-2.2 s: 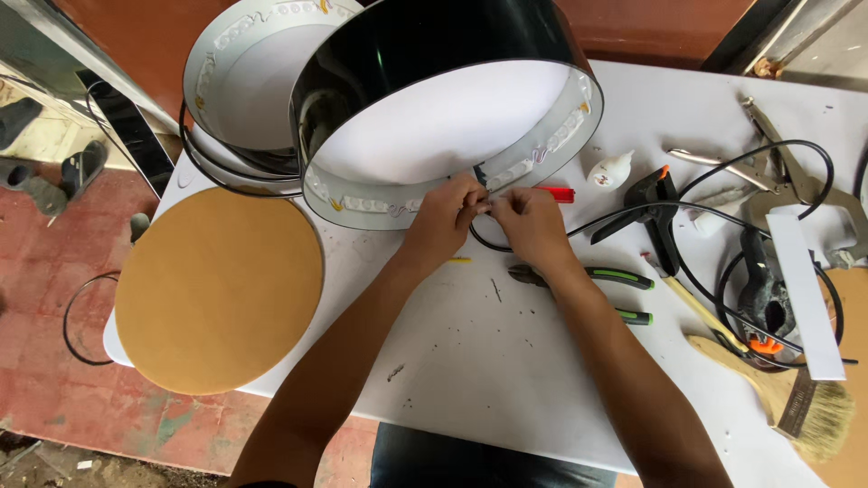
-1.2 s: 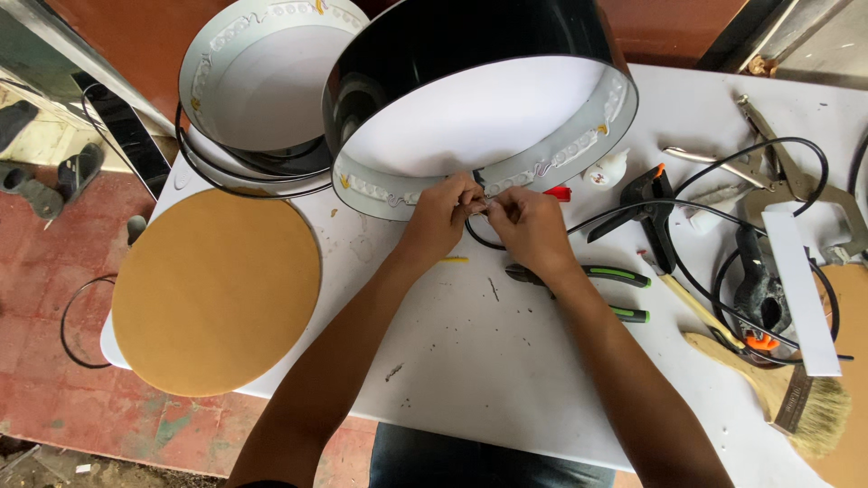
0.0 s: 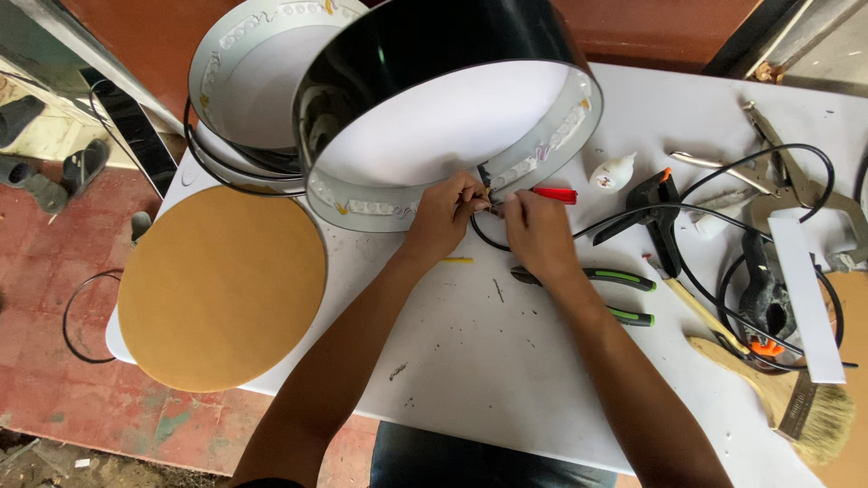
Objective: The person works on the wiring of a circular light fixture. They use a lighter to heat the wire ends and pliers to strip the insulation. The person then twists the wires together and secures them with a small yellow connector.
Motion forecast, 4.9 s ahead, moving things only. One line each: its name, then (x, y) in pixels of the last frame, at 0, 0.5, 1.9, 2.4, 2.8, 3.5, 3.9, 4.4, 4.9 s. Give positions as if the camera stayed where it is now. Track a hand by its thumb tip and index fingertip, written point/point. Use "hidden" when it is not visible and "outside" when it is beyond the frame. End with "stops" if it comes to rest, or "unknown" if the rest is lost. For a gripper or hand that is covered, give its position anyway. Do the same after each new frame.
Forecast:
right hand: (513, 193)/(504, 218) (500, 202)/(496, 200) (509, 201)/(501, 214) (507, 205)/(502, 206) (505, 201)/(495, 217) (496, 199)/(498, 205) (510, 203)/(509, 190) (501, 206)/(497, 201) (520, 198)/(515, 208)

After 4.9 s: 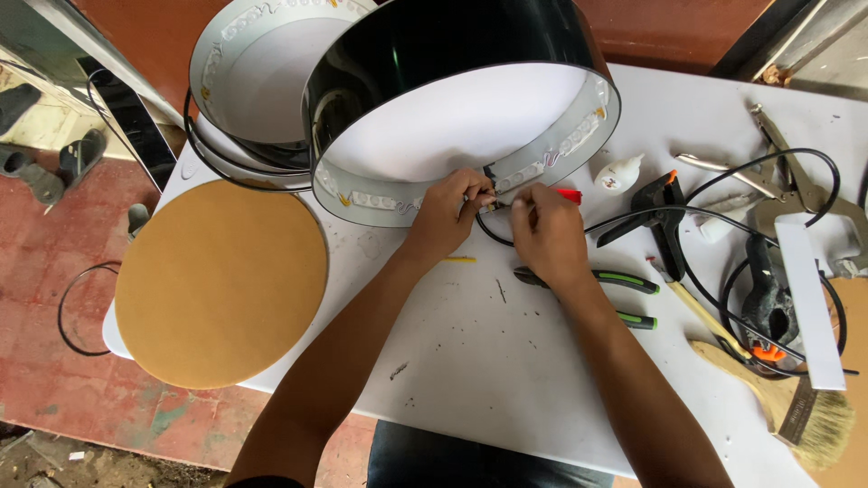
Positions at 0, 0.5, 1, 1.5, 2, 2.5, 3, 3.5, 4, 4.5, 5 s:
large black round light fixture: (461, 108) (464, 107) (499, 106) (481, 108) (491, 111) (499, 109) (499, 113) (504, 110) (473, 114) (487, 113) (478, 116)
right hand: (525, 199)/(520, 209) (509, 194)/(508, 196) (519, 201)/(515, 186) (504, 203)/(504, 203) (519, 208)/(518, 207) (503, 201)/(504, 202) (519, 199)/(516, 183) (508, 196)/(502, 189) (501, 203)/(503, 202) (519, 192)/(513, 186) (511, 198)/(509, 204)

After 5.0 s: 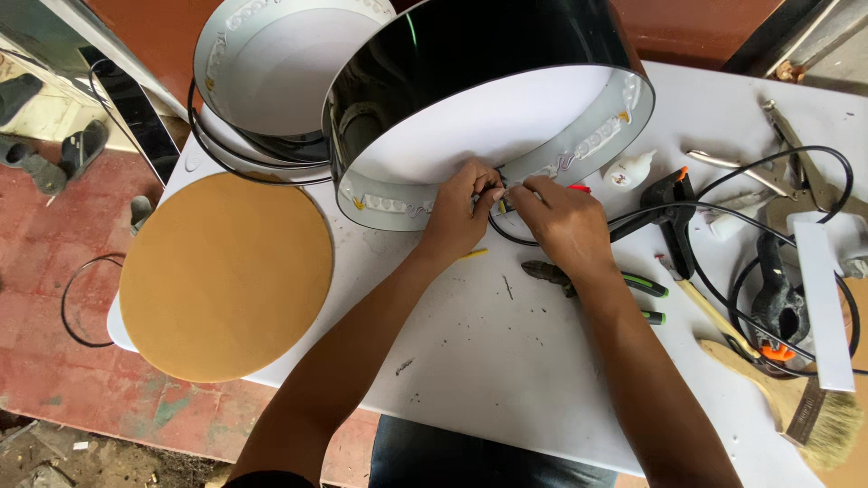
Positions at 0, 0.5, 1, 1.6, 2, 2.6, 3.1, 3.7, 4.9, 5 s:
large black round light fixture: (488, 108) (493, 110) (502, 110) (476, 111) (503, 109) (497, 109) (492, 108) (506, 108) stops

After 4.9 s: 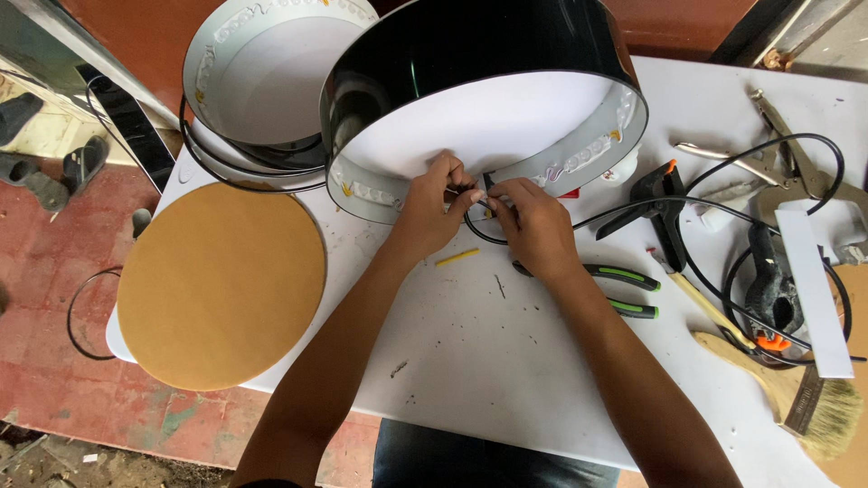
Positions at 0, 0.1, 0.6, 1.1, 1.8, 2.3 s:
large black round light fixture: (484, 108) (481, 109) (477, 108) (492, 108) (494, 108) (502, 108)
left hand: (475, 189)/(457, 186) (476, 191)/(459, 187) (477, 193)/(460, 188) (474, 203)/(459, 188) (475, 206)/(464, 192) (473, 212)/(464, 194)

